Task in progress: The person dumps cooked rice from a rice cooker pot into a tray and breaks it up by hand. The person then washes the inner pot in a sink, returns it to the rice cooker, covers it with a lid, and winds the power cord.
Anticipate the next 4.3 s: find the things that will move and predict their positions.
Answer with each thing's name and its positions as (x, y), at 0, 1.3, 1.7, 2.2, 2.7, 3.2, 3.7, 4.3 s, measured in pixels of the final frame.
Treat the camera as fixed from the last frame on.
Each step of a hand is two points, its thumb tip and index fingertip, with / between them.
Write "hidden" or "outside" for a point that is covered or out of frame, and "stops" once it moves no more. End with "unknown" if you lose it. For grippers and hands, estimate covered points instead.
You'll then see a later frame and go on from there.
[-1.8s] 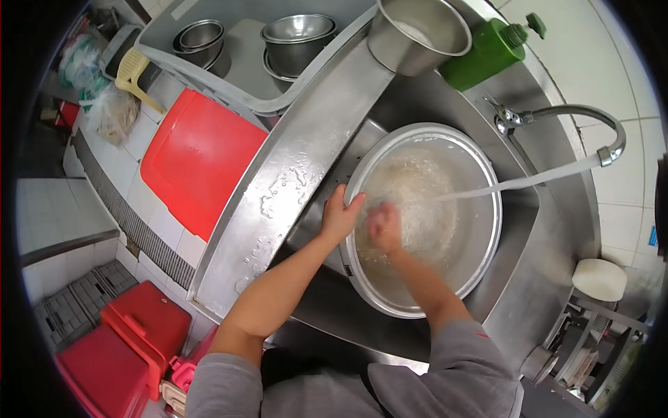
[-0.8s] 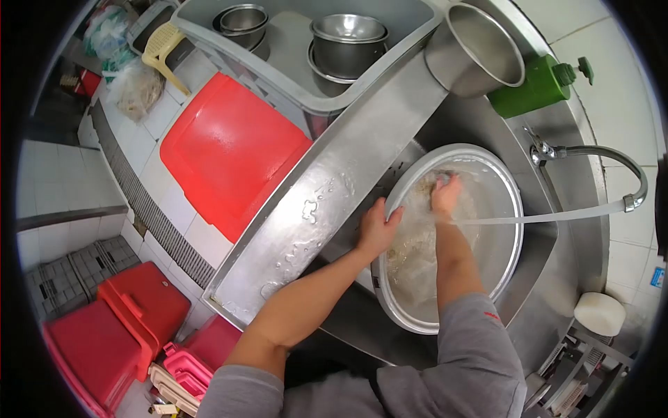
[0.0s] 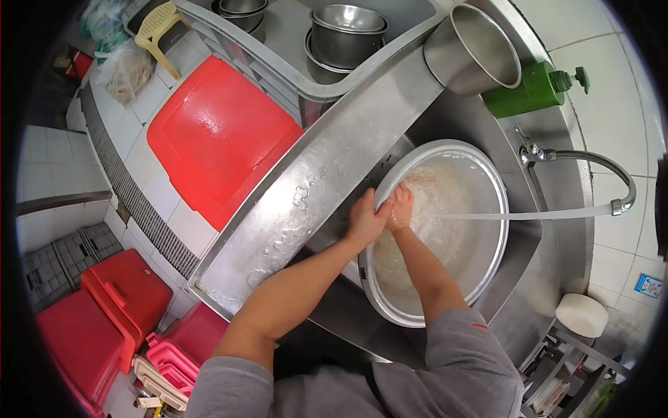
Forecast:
blue-green scouring sponge: hidden hidden (374, 263) (404, 209) (429, 160) (428, 225) (365, 247) (359, 244)
left hand: (390, 197)/(380, 195) (392, 197)/(382, 195) (391, 196)/(379, 196) (394, 194)/(384, 193) (388, 206)/(373, 205) (380, 195)/(367, 190) (379, 193)/(367, 195) (365, 203)/(347, 194)
right hand: (394, 189)/(403, 182) (386, 182)/(392, 172) (375, 256)/(371, 243) (379, 194)/(388, 185) (440, 159)/(438, 164) (423, 240)/(428, 226) (369, 253)/(372, 236) (361, 249)/(364, 230)

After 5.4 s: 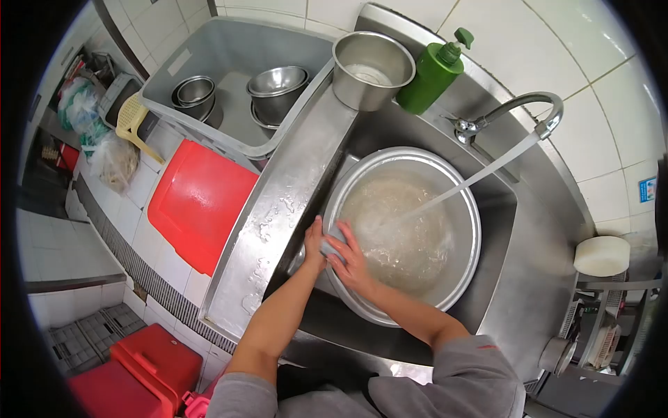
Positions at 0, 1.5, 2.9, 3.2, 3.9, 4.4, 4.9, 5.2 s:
large metal rice cooker inner pot: (402, 235) (463, 262) (392, 248) (400, 242) (398, 234) stops
blue-green scouring sponge: (332, 246) (557, 323) (477, 242) (420, 226) (366, 268) (370, 235) (354, 232) (390, 186)
left hand: (318, 214)/(329, 219) (345, 253)/(353, 256) (318, 229)/(315, 232) (332, 220)/(320, 227) (342, 205)/(333, 210) (331, 232)/(317, 237) (331, 217)/(329, 228) (337, 217)/(335, 229)
right hand: (334, 250)/(332, 232) (550, 313)/(559, 306) (473, 238)/(484, 231) (409, 231)/(421, 217) (372, 275)/(360, 268) (371, 238)/(371, 228) (347, 239)/(350, 227) (381, 198)/(383, 191)

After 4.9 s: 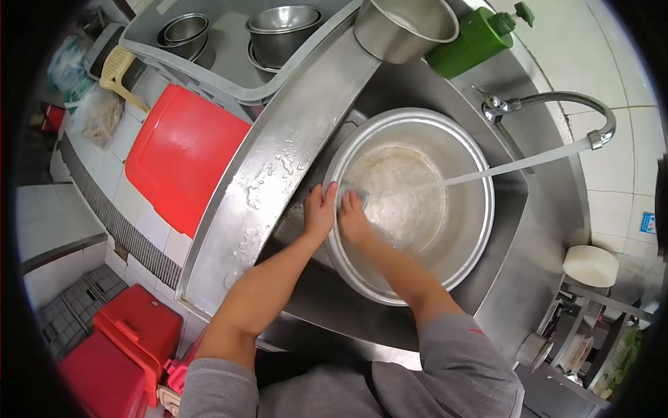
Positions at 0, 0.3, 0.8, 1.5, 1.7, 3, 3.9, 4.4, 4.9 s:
blue-green scouring sponge: (353, 196) (398, 151) (392, 153) (347, 181) (420, 201) (430, 223) (353, 209) (427, 212) (492, 214)
left hand: (334, 180)/(329, 193) (341, 182)/(336, 195) (340, 181)/(334, 192) (335, 229)/(320, 243) (338, 191)/(326, 202) (342, 187)/(338, 198) (328, 183)/(337, 188) (341, 186)/(346, 187) (340, 182)/(334, 192)
right hand: (345, 204)/(349, 191) (386, 163)/(389, 155) (382, 162)/(387, 155) (352, 191)/(354, 178) (412, 209)/(417, 197) (421, 229)/(429, 219) (343, 211)/(346, 201) (380, 117)/(384, 111) (489, 206)/(500, 211)

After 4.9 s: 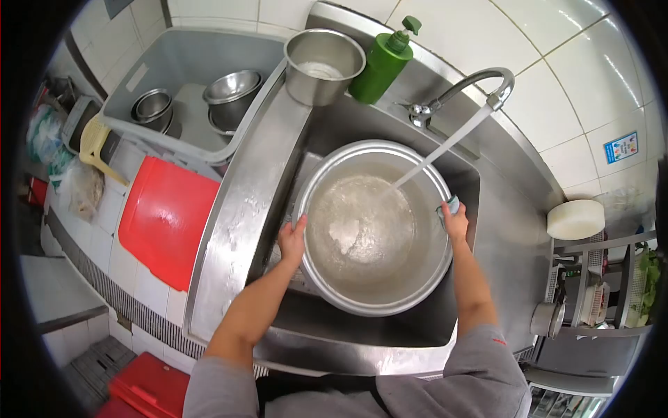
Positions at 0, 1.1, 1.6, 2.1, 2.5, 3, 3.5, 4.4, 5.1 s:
large metal rice cooker inner pot: (374, 227) (504, 279) (409, 250) (379, 228) (379, 222) (377, 220) (375, 222) (376, 220) (374, 226)
blue-green scouring sponge: (450, 207) (556, 385) (485, 210) (391, 203) (400, 218) (324, 205) (380, 283) hidden (352, 198)
left hand: (302, 214)/(301, 225) (357, 229)/(368, 225) (284, 228)/(297, 222) (308, 233)/(306, 235) (308, 216)/(303, 218) (306, 217)/(301, 216) (308, 214)/(302, 215) (307, 216)/(302, 216) (309, 214)/(299, 212)
right hand: (444, 201)/(457, 202) (526, 408)/(578, 387) (488, 218)/(506, 206) (396, 209)/(404, 191) (389, 230)/(390, 214) (328, 211)/(327, 204) (368, 271)/(370, 269) (362, 180)/(362, 179) (358, 193)/(356, 191)

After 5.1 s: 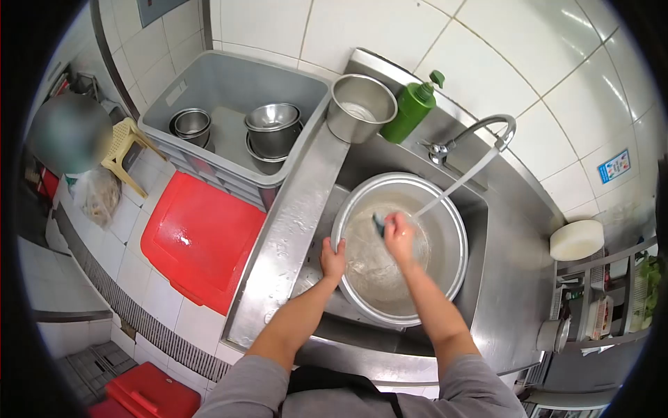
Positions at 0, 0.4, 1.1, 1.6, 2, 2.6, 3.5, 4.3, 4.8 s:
large metal rice cooker inner pot: (400, 249) (398, 249) (395, 255) (419, 236) (424, 238) (546, 270) (525, 317) stops
blue-green scouring sponge: (380, 225) (360, 110) stops
left hand: (342, 238)/(332, 235) (345, 238)/(335, 236) (337, 240)/(325, 240) (344, 271)/(347, 267) (366, 264)/(369, 259) (467, 255)/(465, 254) (463, 284)/(446, 284) (323, 262)/(324, 257) (325, 258)/(325, 255)
right hand: (390, 219)/(388, 217) (392, 111)/(391, 106) (451, 284)/(450, 298) (510, 296)/(510, 304) (520, 370)/(534, 372) (567, 372)/(563, 377) (559, 321)/(563, 315) (421, 157)/(421, 149) (430, 223)/(434, 225)

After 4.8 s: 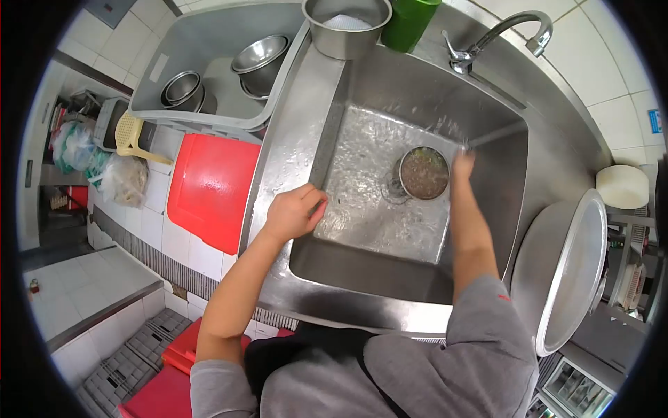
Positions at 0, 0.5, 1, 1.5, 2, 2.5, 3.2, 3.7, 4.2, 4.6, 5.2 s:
small metal drain strainer: (394, 189) (394, 189) (397, 186) (396, 189) (414, 199) (415, 379) outside outside outside hidden hidden
right hand: (461, 144)/(467, 145) (418, 174)/(415, 168) (393, 200)/(392, 196) (403, 199)/(407, 197) (434, 204)/(433, 203) unknown

